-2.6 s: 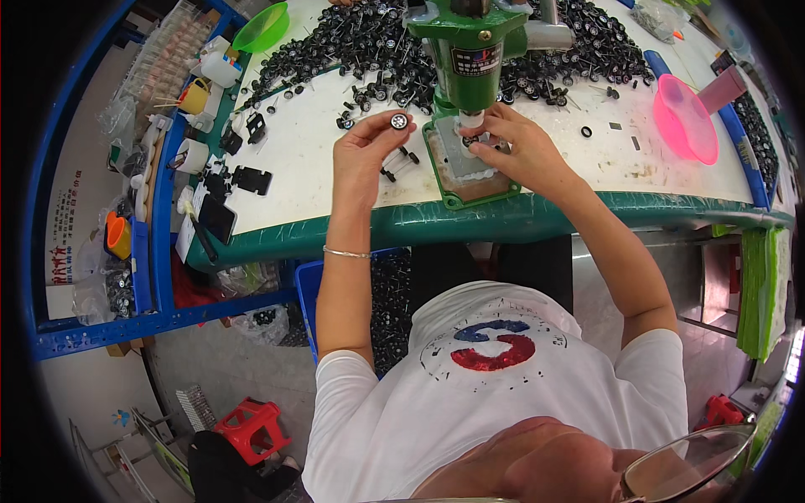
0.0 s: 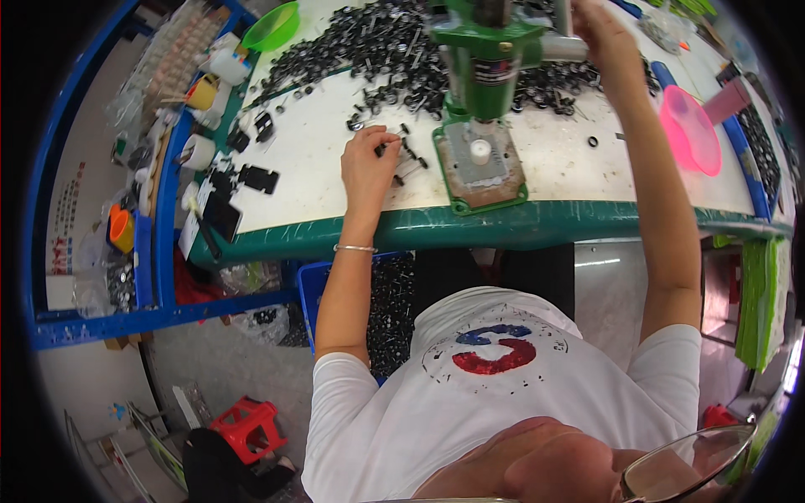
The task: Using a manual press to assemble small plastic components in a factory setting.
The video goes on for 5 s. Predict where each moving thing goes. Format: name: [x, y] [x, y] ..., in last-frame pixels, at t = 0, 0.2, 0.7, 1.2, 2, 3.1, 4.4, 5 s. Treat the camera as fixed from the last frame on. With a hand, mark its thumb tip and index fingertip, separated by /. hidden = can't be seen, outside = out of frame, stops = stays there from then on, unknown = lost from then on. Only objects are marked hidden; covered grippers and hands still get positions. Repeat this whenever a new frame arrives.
metal press lever: [562, 15] [562, 16] [562, 16] [562, 16] [562, 16] [558, 15] [601, 38] [568, 9]
black wheel with metal axle: [380, 148] [373, 152] [380, 165] stops
black wheel with metal axle: hidden [354, 123] [358, 126] [361, 129] [371, 131] [473, 131] [479, 138] [469, 122]
small black wheel: hidden hidden [526, 112] [510, 115] [481, 146] [478, 149] [484, 150] [474, 144]
left hand: [393, 144]/[390, 141] [389, 138]/[387, 134] [359, 133]/[352, 129] [354, 126]/[350, 122] [371, 143]/[370, 135] [483, 138]/[482, 129] [481, 145]/[478, 138] [474, 129]/[471, 122]
right hand: [586, 12]/[570, 9] [537, 91]/[533, 85] [528, 122]/[531, 114] [511, 126]/[509, 106] [492, 152]/[485, 135] outside unknown

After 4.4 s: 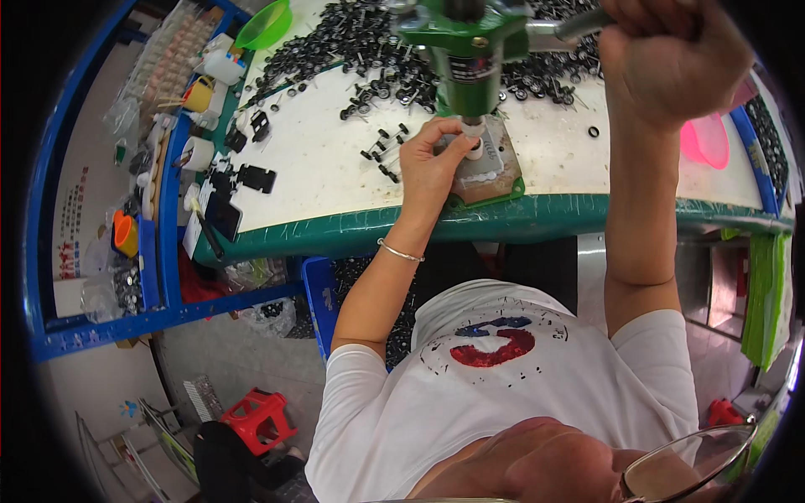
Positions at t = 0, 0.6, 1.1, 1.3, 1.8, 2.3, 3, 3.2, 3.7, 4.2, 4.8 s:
metal press lever: [581, 24] outside outside stops
black wheel with metal axle: [468, 133] [459, 116] hidden hidden hidden hidden hidden hidden hidden hidden hidden
bunch of two-wheeled axles: [389, 150] [389, 150] [394, 151] [393, 146] [335, 208] hidden hidden hidden hidden hidden hidden
small black wheel: hidden hidden hidden hidden [560, 112] [567, 97] [528, 118] [527, 120] [525, 124] [536, 120] [530, 109]
black wheel with metal axle: hidden hidden hidden hidden hidden hidden hidden hidden hidden [371, 153] [394, 164]
left hand: [472, 140]/[469, 132] [464, 124]/[461, 116] [402, 166]/[386, 130] [405, 157]/[400, 129] [341, 217]/[334, 199] [317, 274]/[308, 263] [371, 149]/[372, 142] [376, 122]/[377, 116] [380, 89]/[379, 83] [377, 154]/[368, 145] [396, 173]/[380, 162]

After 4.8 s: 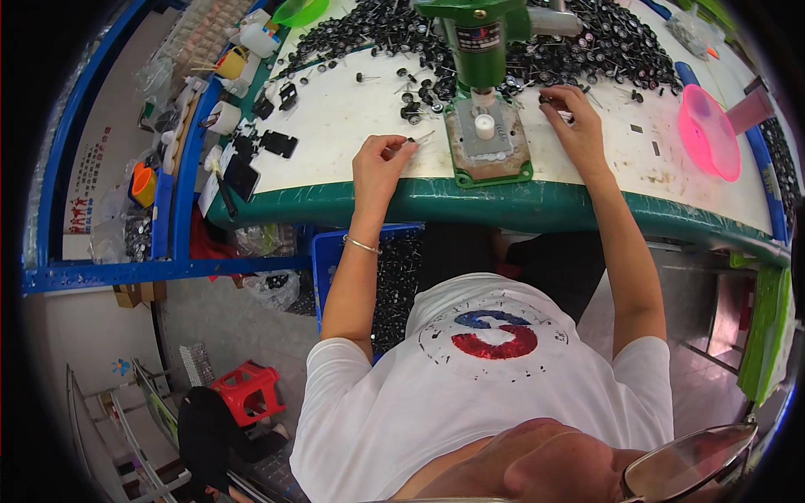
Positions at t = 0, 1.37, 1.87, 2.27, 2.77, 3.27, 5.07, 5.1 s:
metal press lever: [557, 6] [557, 6] hidden hidden hidden [573, 2] outside outside
small black wheel: [546, 99] [487, 123] [487, 123] [487, 123] [487, 123] [485, 125] hidden hidden
black wheel with metal axle: [414, 141] [476, 110] [479, 107] [481, 111] [480, 111] [479, 113] hidden hidden
left hand: [414, 149]/[401, 138] [480, 128]/[480, 121] [490, 116]/[491, 107] [487, 121]/[488, 112] [485, 126]/[484, 115] [484, 119]/[483, 107] [427, 130]/[413, 136] [430, 127]/[415, 134]
right hand: [543, 108]/[542, 92] [594, 9]/[573, 1] unknown

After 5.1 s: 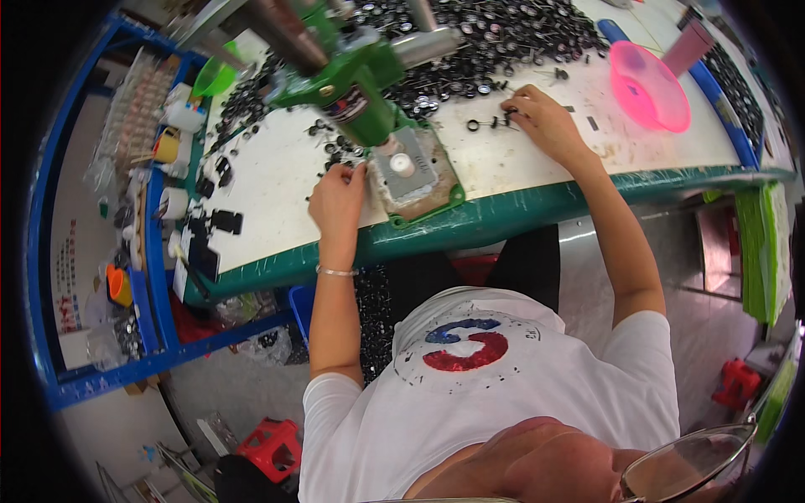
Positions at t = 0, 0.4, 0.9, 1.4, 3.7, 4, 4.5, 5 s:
metal press lever: [423, 14] [423, 14] [423, 14] [423, 14] [387, 14] [425, 7] [435, 14] [435, 14]
small black wheel: [511, 112] [475, 126] [410, 158] [411, 156] hidden hidden hidden hidden
black wheel with metal axle: [350, 169] [352, 170] [371, 149] [391, 144] [377, 144] [308, 178] hidden hidden
left hand: [360, 168]/[349, 178] [360, 172]/[356, 171] [376, 165]/[374, 156] [398, 159]/[395, 152] [382, 152]/[379, 147] [309, 182]/[309, 185] [344, 171]/[337, 166] [319, 146]/[319, 141]
right hand: [516, 114]/[510, 107] [482, 122]/[473, 114] [408, 152]/[408, 150] [411, 170]/[404, 143] unknown

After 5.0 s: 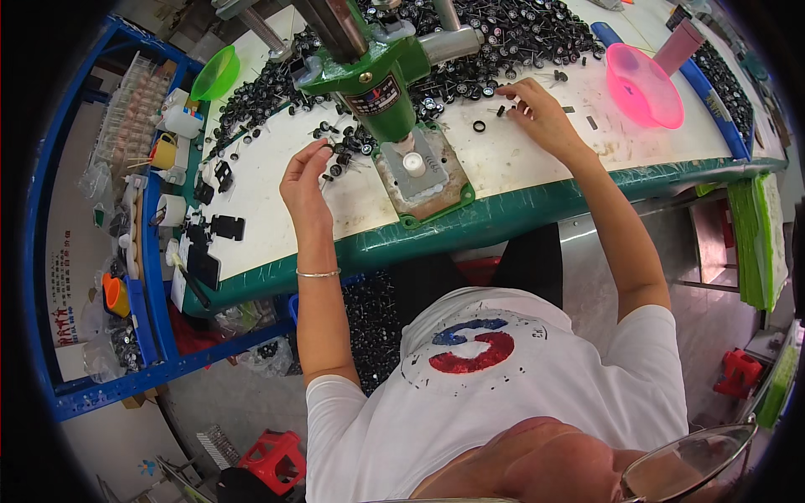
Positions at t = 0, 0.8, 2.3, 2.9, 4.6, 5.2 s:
metal press lever: [447, 14] [447, 14] [447, 14] [447, 14] hidden outside
black wheel with metal axle: [330, 148] [367, 174] [373, 177] [385, 160] [412, 157] [337, 171]
small black wheel: hidden [454, 72] [429, 136] [414, 158] [420, 164] [330, 178]
left hand: [322, 151]/[321, 146] [368, 182]/[369, 171] [373, 183]/[373, 175] [388, 169]/[385, 160] [415, 159]/[412, 153] [350, 164]/[346, 159]
right hand: [511, 112]/[502, 98] [451, 71]/[448, 75] [428, 131]/[416, 129] [416, 150]/[406, 142] unknown

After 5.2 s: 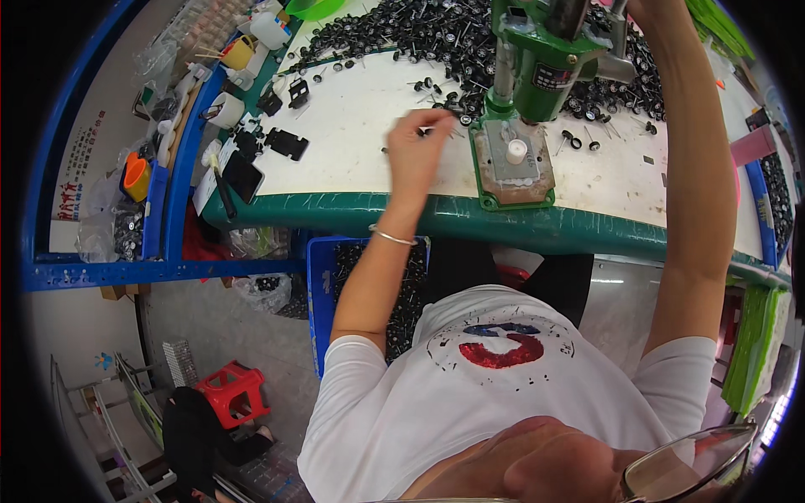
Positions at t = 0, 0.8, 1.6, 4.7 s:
metal press lever: [619, 19] [601, 32] [601, 32] [643, 64]
black wheel with metal axle: hidden [427, 139] [431, 142] [510, 143]
left hand: [447, 126]/[443, 121] [430, 150]/[423, 152] [431, 147]/[430, 141] [518, 146]/[515, 138]

